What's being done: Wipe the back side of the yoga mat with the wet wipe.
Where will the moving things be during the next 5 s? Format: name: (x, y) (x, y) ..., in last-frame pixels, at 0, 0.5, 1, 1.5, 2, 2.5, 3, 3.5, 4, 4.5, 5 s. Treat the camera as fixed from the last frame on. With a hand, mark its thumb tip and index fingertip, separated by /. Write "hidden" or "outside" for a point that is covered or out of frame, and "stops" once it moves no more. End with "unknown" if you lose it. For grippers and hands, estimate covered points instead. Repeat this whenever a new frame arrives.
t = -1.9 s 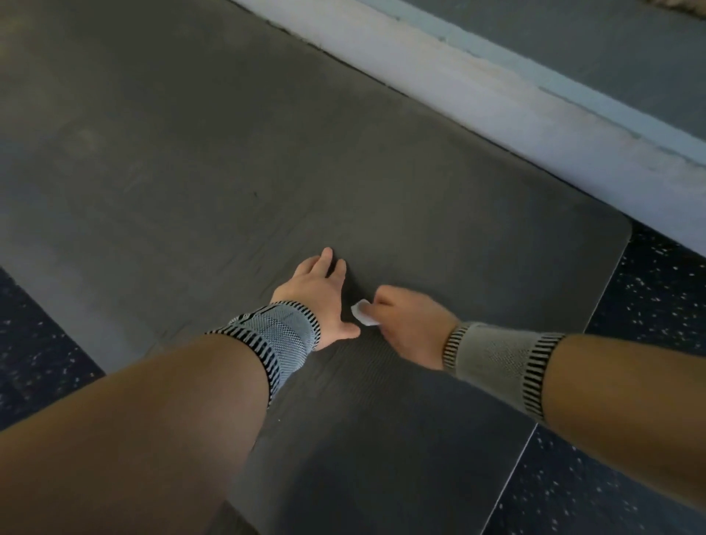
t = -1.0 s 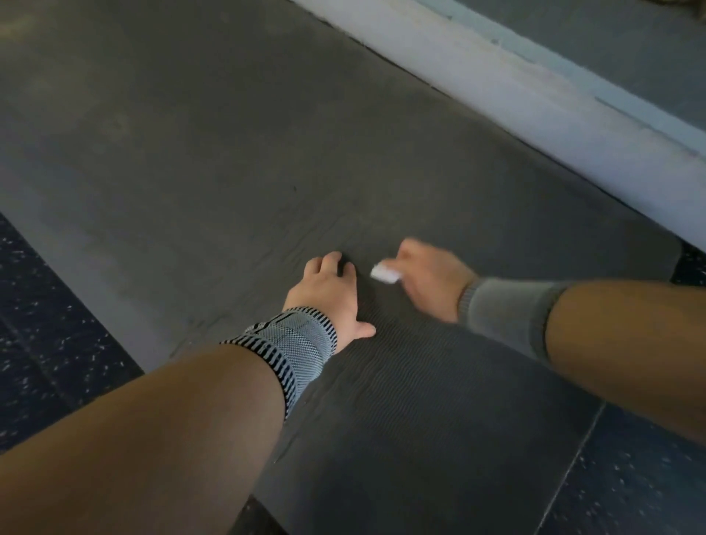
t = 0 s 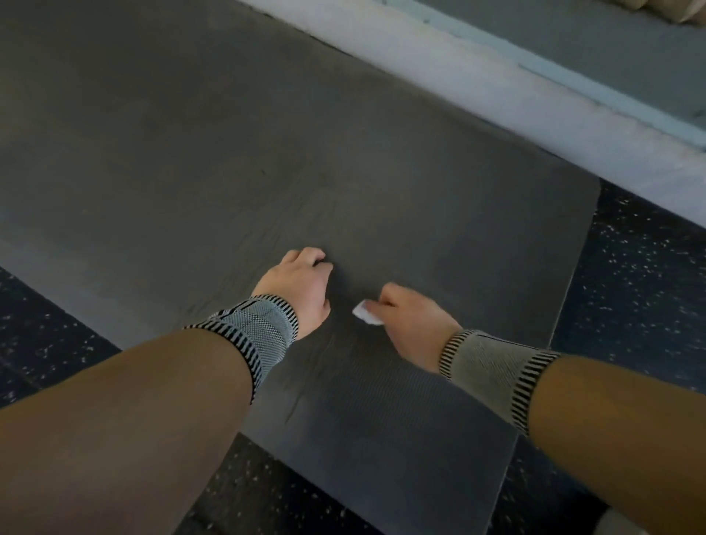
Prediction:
white wet wipe: (366, 313) (388, 288) (356, 300) (292, 332) (319, 290) (272, 419) (340, 386) (331, 410) (263, 411) (294, 318) (215, 381)
left hand: (330, 295)/(329, 259) (307, 328)/(319, 278) (278, 353)/(277, 309) (260, 363)/(258, 319) (235, 382)/(241, 339) (239, 413)/(246, 363) (275, 438)/(289, 384) (262, 428)/(269, 372) (221, 394)/(238, 359) (179, 380)/(181, 338) (160, 368)/(179, 332)
right hand: (382, 319)/(364, 310) (399, 292)/(390, 283) (371, 313)/(360, 298) (310, 340)/(296, 336) (328, 299)/(325, 308) (272, 427)/(275, 425) (362, 392)/(338, 376) (343, 425)/(327, 406) (284, 414)/(265, 397) (308, 330)/(300, 313) (234, 392)/(214, 377)

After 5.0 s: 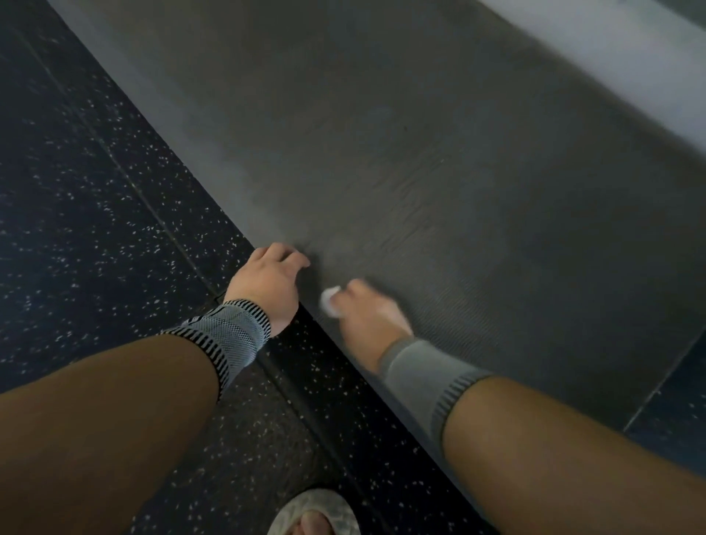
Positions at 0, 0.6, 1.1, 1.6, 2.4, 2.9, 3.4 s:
white wet wipe: (330, 301) (376, 241) (333, 265) (363, 268) (378, 235) (420, 197) (500, 142)
left hand: (286, 276)/(305, 252) (274, 275)/(297, 245) (284, 261)/(302, 241) (358, 243)/(359, 207) (381, 239)/(364, 216) (387, 264)/(368, 209) (445, 254)/(385, 198)
right hand: (344, 315)/(328, 298) (390, 251)/(382, 237) (343, 274)/(330, 263) (369, 264)/(358, 258) (392, 235)/(375, 228) (436, 197)/(418, 194) (518, 144)/(501, 135)

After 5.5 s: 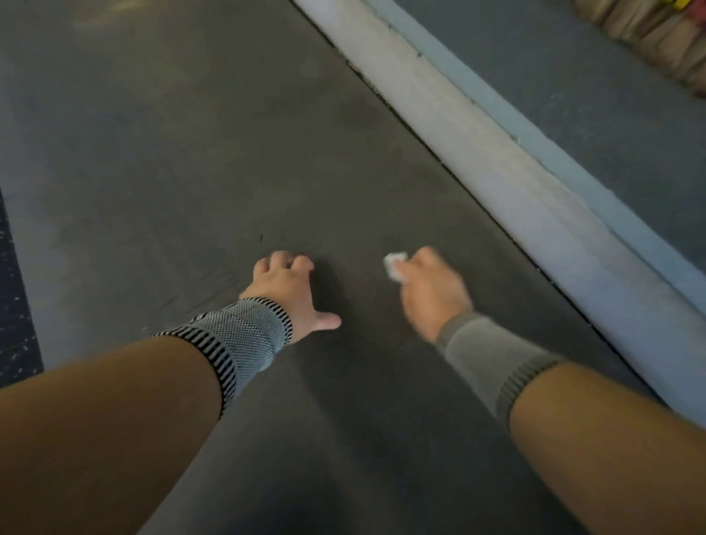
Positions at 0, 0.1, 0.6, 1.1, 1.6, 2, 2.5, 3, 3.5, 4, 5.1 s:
white wet wipe: hidden (410, 263) (446, 205) (380, 221) (400, 205) (442, 205) (370, 224) (433, 190) (397, 192) (321, 237) (246, 294)
left hand: (338, 319)/(304, 258) (330, 300)/(286, 234) (321, 310)/(279, 228) (321, 314)/(280, 229) (321, 314)/(281, 230) (322, 314)/(282, 232) (325, 314)/(281, 234) (323, 317)/(282, 237) (321, 315)/(282, 234) (323, 312)/(279, 231) (225, 357)/(179, 297)

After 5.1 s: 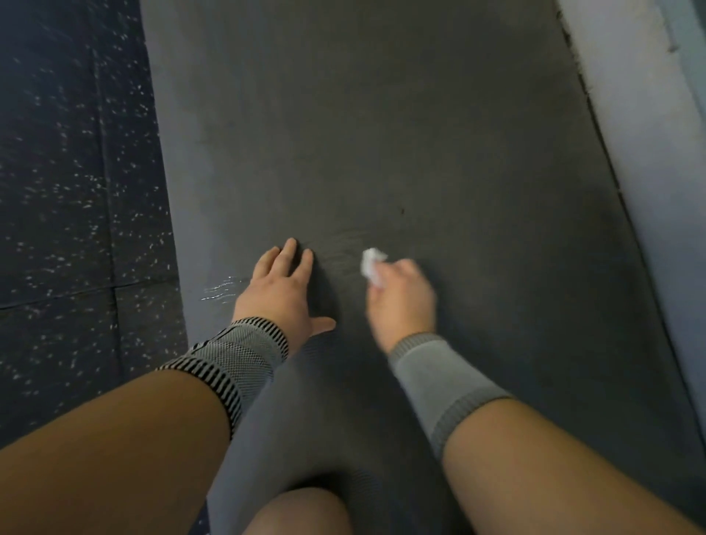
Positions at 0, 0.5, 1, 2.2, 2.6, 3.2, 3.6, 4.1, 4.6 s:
white wet wipe: (373, 265) (292, 276) (293, 275) (264, 250) (281, 244) (197, 243) (297, 229) (308, 238) (409, 239)
left hand: (336, 316)/(305, 241) (250, 326)/(206, 286) (170, 333)/(183, 286) (163, 333)/(162, 279) (172, 326)/(164, 267) (200, 304)/(177, 263) (286, 285)/(251, 229) (302, 287)/(288, 231) (311, 282)/(284, 235)
right hand: (380, 279)/(374, 268) (306, 289)/(294, 271) (302, 285)/(302, 282) (271, 255)/(272, 249) (287, 249)/(289, 246) (207, 253)/(205, 245) (303, 238)/(304, 237) (321, 245)/(312, 233) (424, 252)/(417, 237)

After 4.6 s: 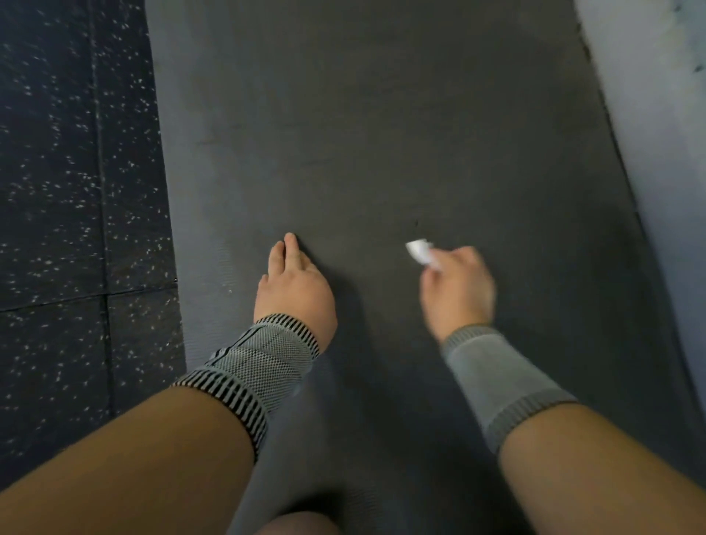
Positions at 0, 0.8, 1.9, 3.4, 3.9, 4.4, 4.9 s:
white wet wipe: (421, 253) (500, 219) (519, 218) (566, 206) (590, 186) (513, 182) (444, 204)
left hand: (318, 294)/(290, 244) (409, 292)/(390, 204) (450, 260)/(396, 201) (456, 269)/(428, 182) (460, 269)/(429, 181) (463, 265)/(430, 183) (430, 254)/(411, 176)
right hand: (437, 268)/(430, 251) (508, 229)/(506, 220) (539, 227)/(526, 220) (576, 214)/(571, 212) (599, 197)/(595, 205) (519, 191)/(511, 190) (459, 211)/(447, 199)

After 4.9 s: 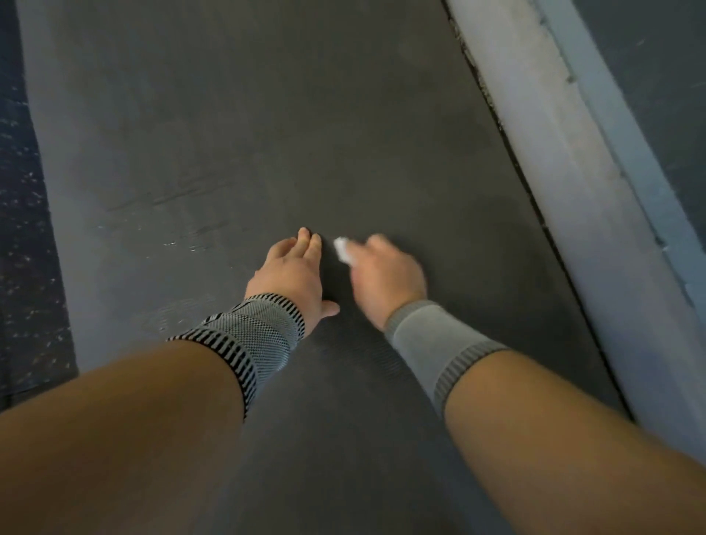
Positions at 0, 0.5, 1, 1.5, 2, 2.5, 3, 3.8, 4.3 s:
white wet wipe: (343, 250) (339, 251) (279, 283) (295, 282) (231, 310) (195, 301) (157, 302) (130, 259) (233, 233)
left hand: (338, 302)/(310, 225) (338, 299)/(311, 231) (271, 332)/(237, 284) (300, 294)/(295, 259) (223, 323)/(225, 283) (182, 301)/(182, 301) (169, 308)/(156, 299) (131, 259)/(133, 267) (231, 235)/(233, 239)
right hand: (357, 257)/(348, 243) (347, 259)/(345, 243) (293, 286)/(301, 288) (328, 282)/(317, 266) (271, 305)/(275, 277) (270, 315)/(274, 280) (266, 315)/(273, 279) (269, 317)/(273, 281) (267, 321)/(272, 282)

